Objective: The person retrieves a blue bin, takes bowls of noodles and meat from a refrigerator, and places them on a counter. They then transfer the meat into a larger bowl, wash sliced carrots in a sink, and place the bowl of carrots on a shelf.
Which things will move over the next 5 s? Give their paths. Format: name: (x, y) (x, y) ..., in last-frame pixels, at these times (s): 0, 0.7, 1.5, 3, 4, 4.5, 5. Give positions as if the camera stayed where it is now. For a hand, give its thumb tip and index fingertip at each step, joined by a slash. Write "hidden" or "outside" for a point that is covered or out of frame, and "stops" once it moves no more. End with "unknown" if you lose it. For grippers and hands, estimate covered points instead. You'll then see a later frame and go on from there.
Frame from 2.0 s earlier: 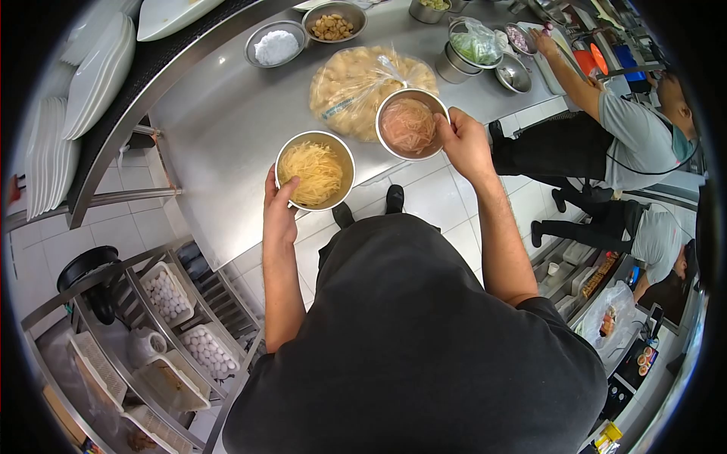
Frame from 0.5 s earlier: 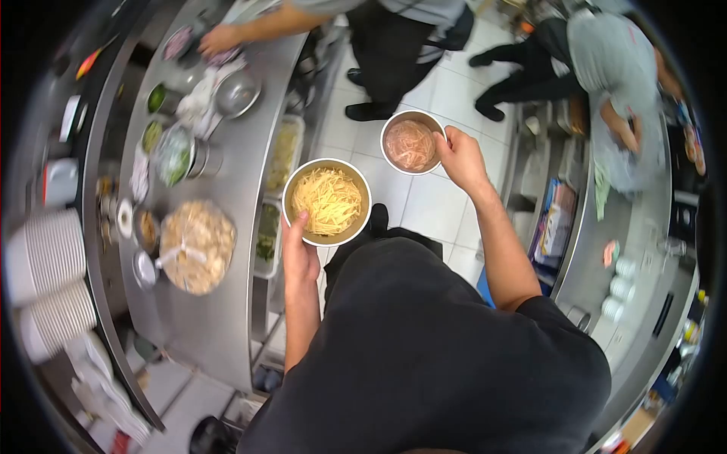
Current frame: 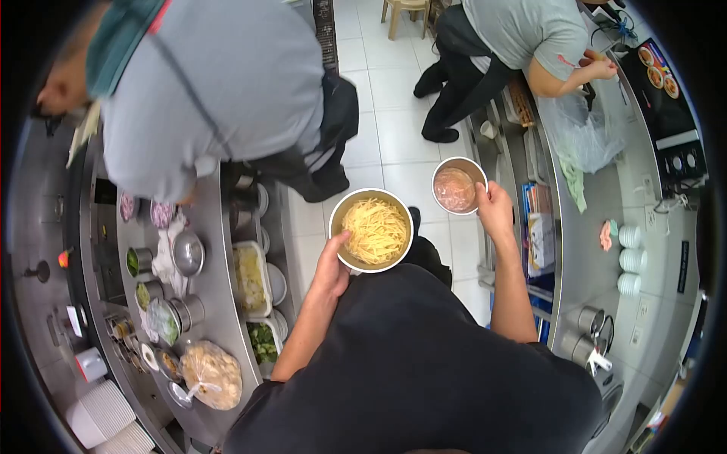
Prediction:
large steel pot of yellow noodle-like strips: (371, 230) (407, 57) outside outside outside stops
small cylindrical steel container: (459, 186) (431, 46) outside outside outside outside outside
left hand: (346, 232)/(354, 223) (383, 45)/(394, 52) outside outside unknown
right hand: (479, 183)/(484, 197) (446, 45)/(449, 54) outside outside outside outside outside

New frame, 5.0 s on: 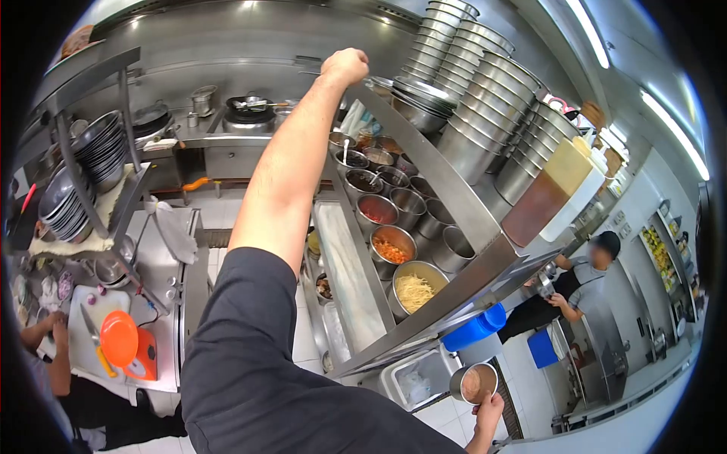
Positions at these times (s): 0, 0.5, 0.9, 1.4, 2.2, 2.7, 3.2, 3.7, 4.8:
small cylindrical steel container: (475, 384) (464, 411) (463, 408) (474, 401) (463, 409) (419, 384) (343, 390) (300, 396) (211, 428)
shallow steel mixing bowl: (426, 93) (423, 90) (426, 91) (416, 88) (346, 76) (320, 363) (332, 429) (310, 442) (218, 452)
left hand: (363, 67)/(368, 60) (379, 88)/(379, 89) (385, 89)/(389, 92) (391, 82)/(388, 78) (340, 91)/(333, 89) (317, 389)/(316, 385) (334, 453)/(333, 450) outside outside
right hand: (488, 390)/(481, 395) (476, 421)/(468, 425) (475, 418)/(467, 423) (485, 412)/(478, 414) (474, 417)/(467, 421) (435, 381)/(433, 387) (370, 381)/(382, 388) (336, 400)/(347, 405) (240, 417)/(222, 404)

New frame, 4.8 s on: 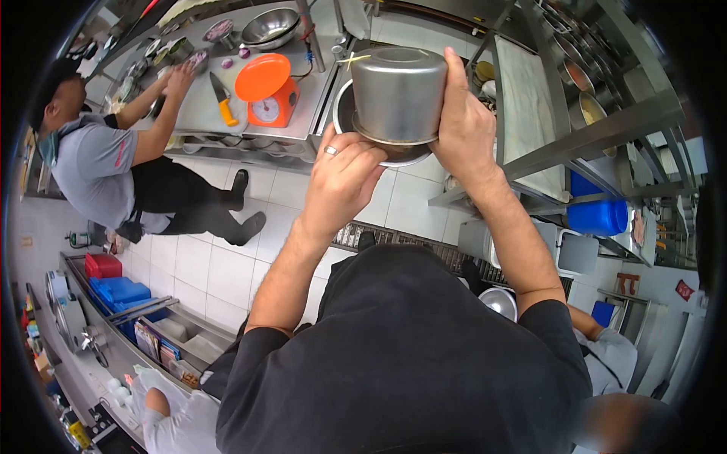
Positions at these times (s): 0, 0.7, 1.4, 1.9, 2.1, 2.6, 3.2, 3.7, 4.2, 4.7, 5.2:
small cylindrical steel container: (398, 95) (419, 97) (499, 109) (497, 165) (459, 193) (432, 204) (398, 128) (259, 90) (210, 75) (171, 77) (150, 85)
shallow steel mixing bowl: (381, 134) (384, 134) (428, 146) (417, 173) (409, 205) (378, 212) (234, 109) (174, 100) (183, 98) (165, 98) (165, 98)
left hand: (379, 168)/(382, 158) (384, 176)/(386, 168) (417, 186)/(426, 179) (407, 218)/(415, 208) (399, 252)/(405, 243) (372, 259)/(374, 251) (247, 135)/(242, 127) (180, 111)/(174, 107) (189, 108)/(184, 106) (150, 97)/(156, 93) (140, 91)/(152, 89)
right hand: (435, 100)/(452, 50) (440, 104)/(476, 57) (506, 131)/(499, 129) (502, 179)/(497, 180) (465, 204)/(462, 208) (431, 215)/(430, 223) (414, 125)/(413, 131) (269, 80)/(268, 83) (217, 62)/(216, 66) (177, 66)/(186, 64) (151, 73)/(159, 67)

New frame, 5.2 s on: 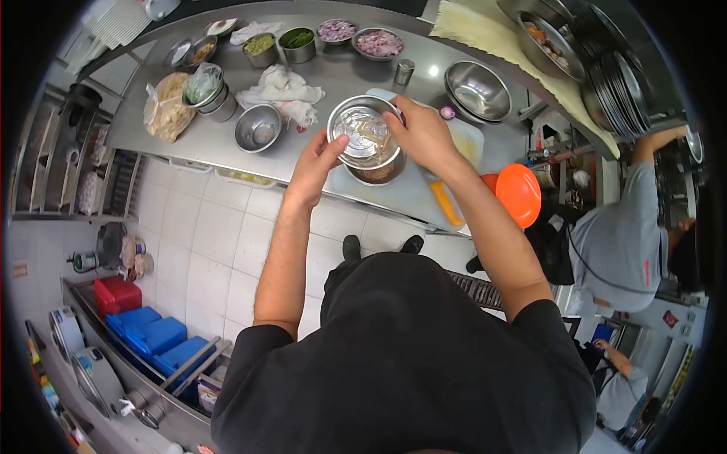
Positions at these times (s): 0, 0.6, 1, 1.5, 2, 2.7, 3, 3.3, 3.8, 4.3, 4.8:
small cylindrical steel container: (366, 132) (369, 120) (375, 127) (374, 124) (372, 116) (370, 117) (366, 111) (357, 109) (351, 103) (366, 102) (364, 111)
left hand: (346, 139)/(343, 130) (356, 136)/(343, 117) (361, 131)/(350, 113) (364, 124)/(349, 112) (357, 122)/(347, 107) (356, 121)/(346, 100) (357, 117)/(340, 91) (347, 110)/(328, 90) (323, 97)/(328, 93) (349, 95)/(347, 90) (343, 100)/(343, 90)
right hand: (391, 118)/(397, 107) (367, 135)/(360, 114) (373, 156)/(367, 149) (377, 146)/(371, 138) (371, 151)/(361, 144) (366, 146)/(361, 143) (373, 151)/(366, 147) (381, 157)/(376, 149) (384, 116)/(372, 107) (366, 112)/(364, 102) (363, 137)/(357, 131)

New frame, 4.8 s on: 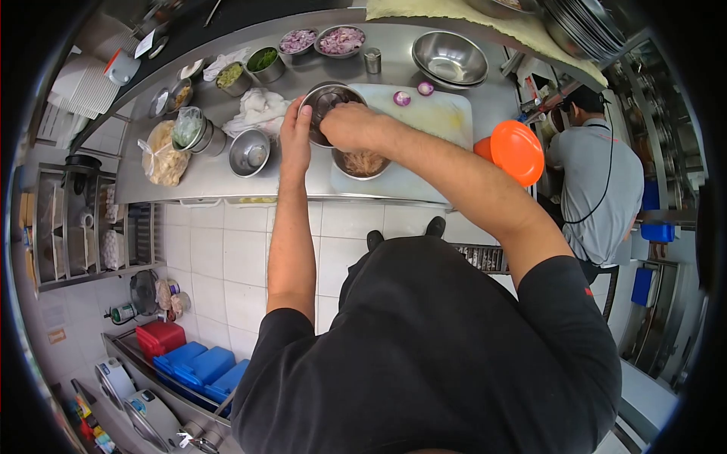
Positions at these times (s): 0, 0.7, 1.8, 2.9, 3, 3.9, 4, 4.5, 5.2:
small cylindrical steel container: (332, 111) (338, 113) (358, 106) (347, 107) (351, 105) (343, 104) (341, 104) (332, 108) (372, 115)
left hand: (307, 107)/(308, 97) (318, 100)/(317, 97) (357, 97)/(333, 94) (336, 105)/(317, 93) (341, 105)/(320, 90) (325, 102)/(307, 93) (321, 102)/(303, 94) (311, 107)/(295, 102) (331, 119)/(331, 111)
right hand: (338, 136)/(332, 132) (339, 138)/(334, 131) (365, 123)/(363, 115) (364, 137)/(356, 133) (359, 133)/(349, 130) (352, 133)/(353, 141) (352, 135)/(354, 142) (351, 139)/(361, 142) (389, 122)/(387, 129)

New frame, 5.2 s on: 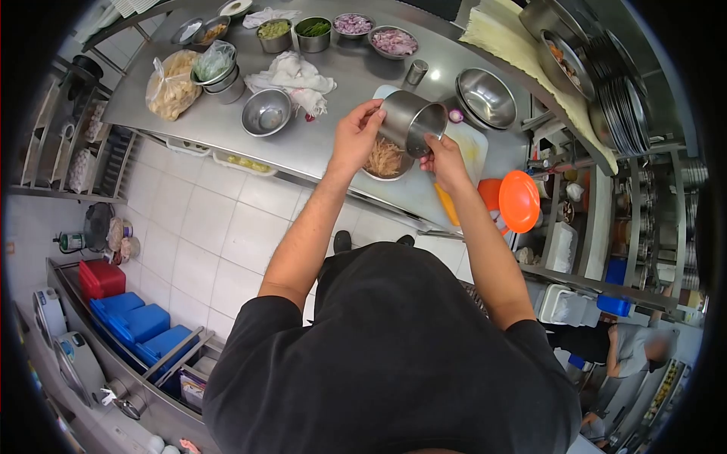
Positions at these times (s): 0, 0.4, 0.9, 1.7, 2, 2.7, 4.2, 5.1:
small cylindrical steel container: (412, 123) (442, 128) (471, 165) (507, 153) stops
shallow steel mixing bowl: (386, 157) (386, 154) (390, 153) (400, 165) (457, 205) (586, 257) (643, 282) (643, 282)
left hand: (382, 111)/(382, 103) (380, 136)/(383, 123) (384, 145)/(387, 133) (376, 164)/(366, 171) (444, 200)/(435, 210) (582, 238)/(576, 238) (601, 275)/(599, 268) (604, 253)/(601, 245)
right hand: (427, 135)/(422, 141) (457, 145)/(451, 149) (483, 180)/(476, 189) (525, 159)/(524, 158) (539, 173)/(539, 168) (595, 272)/(591, 269) (643, 296)/(642, 296) (659, 291)/(661, 300)

